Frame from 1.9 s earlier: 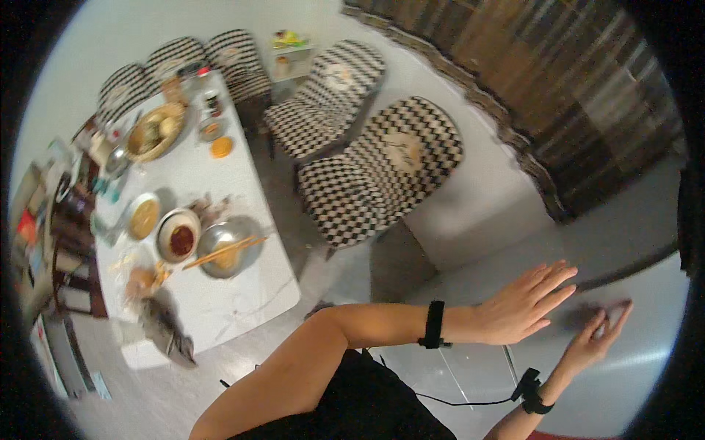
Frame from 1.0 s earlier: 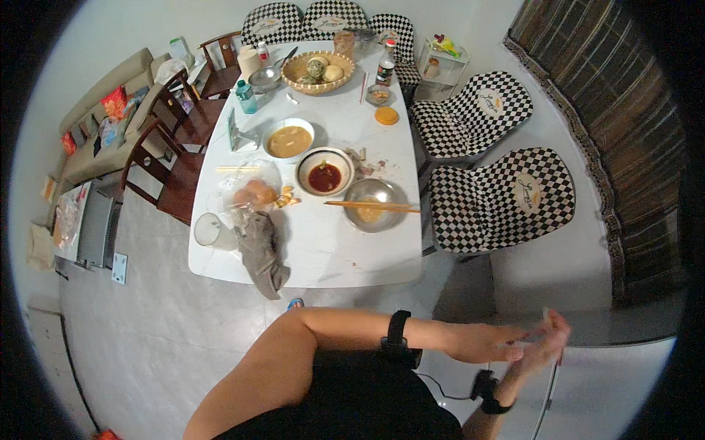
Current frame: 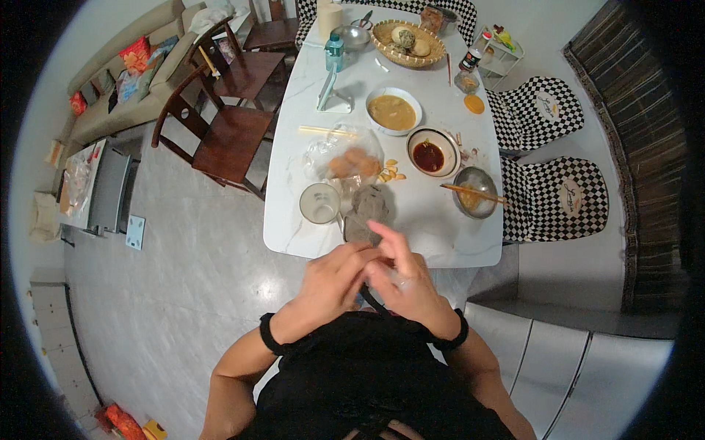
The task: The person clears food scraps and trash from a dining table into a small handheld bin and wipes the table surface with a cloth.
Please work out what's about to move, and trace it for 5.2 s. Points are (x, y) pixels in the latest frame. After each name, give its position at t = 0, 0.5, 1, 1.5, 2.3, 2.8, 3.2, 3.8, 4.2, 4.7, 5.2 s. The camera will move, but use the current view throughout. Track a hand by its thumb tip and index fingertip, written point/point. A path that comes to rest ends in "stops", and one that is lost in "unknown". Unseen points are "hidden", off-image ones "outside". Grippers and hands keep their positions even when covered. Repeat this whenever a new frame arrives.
small clear plastic vial: (394, 277) (276, 264) (296, 237) (293, 254) (172, 235) (142, 188) (149, 141) (164, 85) (167, 62) (194, 43) (197, 69)
gray-brown cloth: (371, 212) (366, 217) (441, 227) (419, 200) (413, 216) stops
left hand: (371, 273)/(376, 254) (283, 270)/(282, 267) (303, 251)/(304, 247) (299, 264)/(298, 260) (174, 245)/(175, 234) (147, 188)/(147, 192) (150, 140)/(168, 138) (167, 88)/(178, 97) (175, 63)/(182, 71) (204, 45)/(208, 51) (206, 69)/(208, 77)
right hand: (370, 268)/(378, 225) (368, 240)/(370, 216) (447, 245)/(452, 226) (413, 220)/(407, 201) (386, 240)/(394, 221) (266, 263)/(268, 258) (197, 170)/(198, 176) (177, 72)/(182, 73) outside (380, 22)/(380, 27) (372, 30)/(373, 34)

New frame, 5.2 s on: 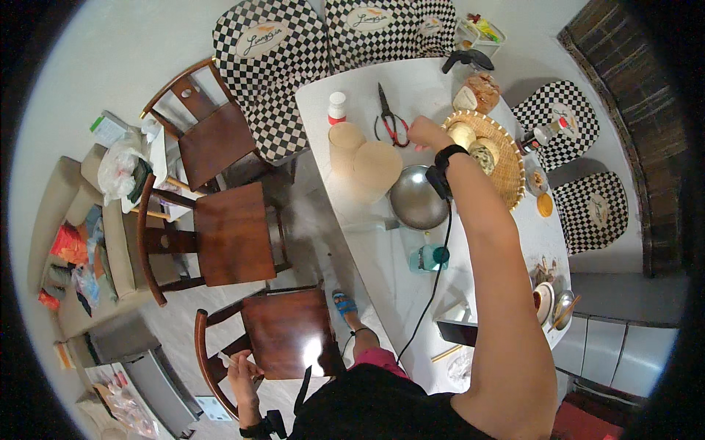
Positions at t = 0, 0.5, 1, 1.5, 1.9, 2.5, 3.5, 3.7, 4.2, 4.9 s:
small clear plastic vial: (226, 359) (234, 347) (250, 338) (237, 356) (242, 352) (236, 356) outside outside outside hidden
red and black scissors: (388, 118) (388, 118) (388, 118) (388, 118) (388, 115) (408, 92) outside outside outside outside
left hand: (241, 354)/(250, 354) (251, 343)/(257, 341) (266, 333)/(273, 332) (251, 353)/(257, 351) (255, 347)/(260, 347) (238, 360)/(252, 354) outside outside outside outside
right hand: (412, 135)/(414, 139) (397, 148)/(403, 151) (394, 106)/(396, 113) (404, 123)/(409, 125) (394, 141)/(401, 133) (405, 99)/(412, 111) outside outside outside outside

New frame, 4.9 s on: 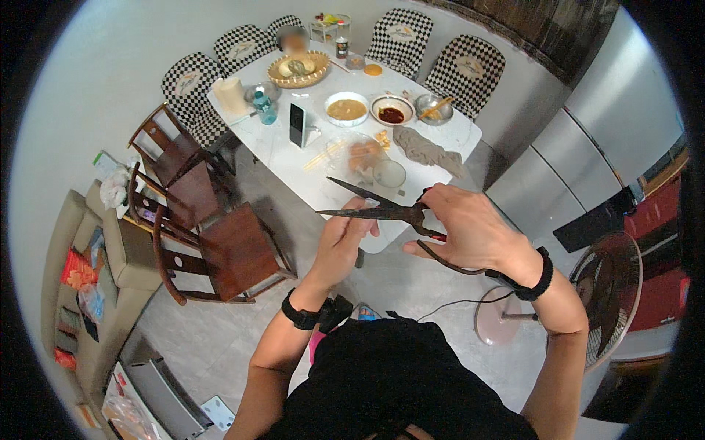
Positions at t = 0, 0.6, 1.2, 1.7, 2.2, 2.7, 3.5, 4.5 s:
red and black scissors: (410, 216) (427, 237) (421, 240) (413, 240) (408, 235) (397, 237) (365, 214) (365, 216)
left hand: (367, 214)/(376, 222) (398, 231)/(400, 244) (397, 232)/(400, 247) (389, 235)/(398, 244) (377, 235)/(387, 239) (332, 231)/(341, 231) (318, 218)/(330, 214) (360, 239)/(365, 227)
right hand: (414, 247)/(435, 213) (424, 263)/(448, 250) (422, 260)/(442, 252) (415, 257)/(435, 250) (408, 250)/(427, 244) (393, 247)/(413, 250) (370, 222)/(380, 218) (425, 276)/(424, 260)

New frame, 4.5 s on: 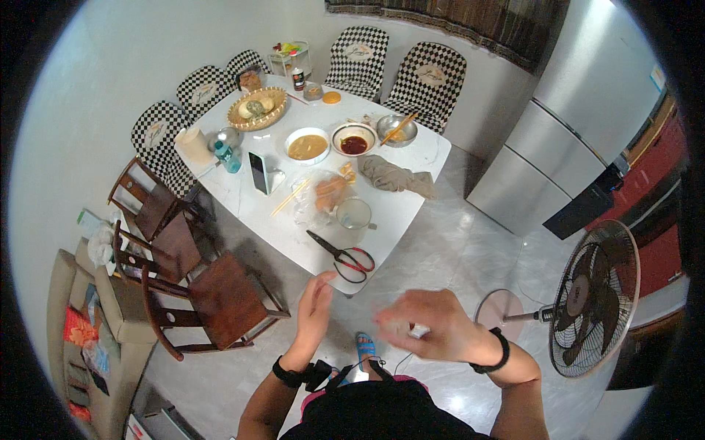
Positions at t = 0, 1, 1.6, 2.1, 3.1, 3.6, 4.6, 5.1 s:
left hand: (330, 289)/(333, 275) (439, 309)/(449, 298) (414, 343)/(432, 327) (376, 304)/(388, 293) (384, 320)/(395, 310) (367, 329)/(379, 319) (353, 328)/(360, 310) (288, 331)/(297, 319)

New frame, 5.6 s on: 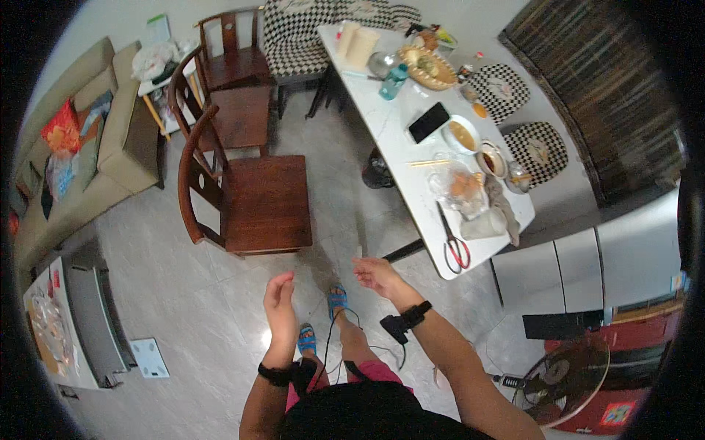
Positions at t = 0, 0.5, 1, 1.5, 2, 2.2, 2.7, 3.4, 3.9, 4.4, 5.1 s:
small bin with black liner: (378, 170) (378, 170) (378, 170) (378, 170) (382, 170) (382, 169) (374, 188) (341, 280) (419, 330) (481, 318) (502, 281)
left hand: (290, 282)/(294, 276) (282, 283)/(283, 284) (286, 238)/(282, 230) (301, 226)/(287, 219) (303, 225)/(292, 219) unknown
right hand: (359, 260)/(353, 261) (371, 194)/(368, 197) (377, 199)/(379, 204) (384, 177)/(384, 179) (387, 187)/(391, 183) (385, 184)/(390, 180) (377, 203)/(375, 204) (361, 298)/(360, 303) (439, 350)/(436, 355) (505, 333)/(501, 338) (541, 214)/(535, 218)

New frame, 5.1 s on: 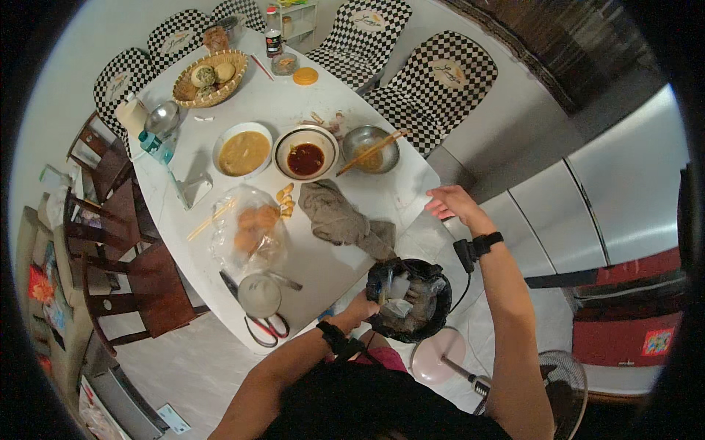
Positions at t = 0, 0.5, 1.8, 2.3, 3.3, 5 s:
small bin with black liner: (408, 299) (414, 268) (395, 268) (401, 261) (401, 261) (388, 272)
steel bowl with chopsticks: (370, 151) (370, 151) (265, 97) (251, 94) stops
white bowl of yellow soup: (242, 152) (242, 152) (242, 152) (242, 152) (217, 145) (207, 137)
dark-rimmed bowl of brown sauce: (306, 154) (306, 154) (306, 154) (306, 154) (306, 154) (251, 159)
left hand: (381, 310)/(380, 300) (385, 287)/(387, 277) (380, 288)/(373, 284) (391, 282)/(381, 280) (393, 279)/(382, 279) (395, 287)/(384, 287)
right hand: (434, 190)/(429, 196) (388, 157)/(383, 166) (288, 96)/(285, 105) (266, 114)/(268, 125) (235, 132)/(238, 143) (263, 132)/(261, 138)

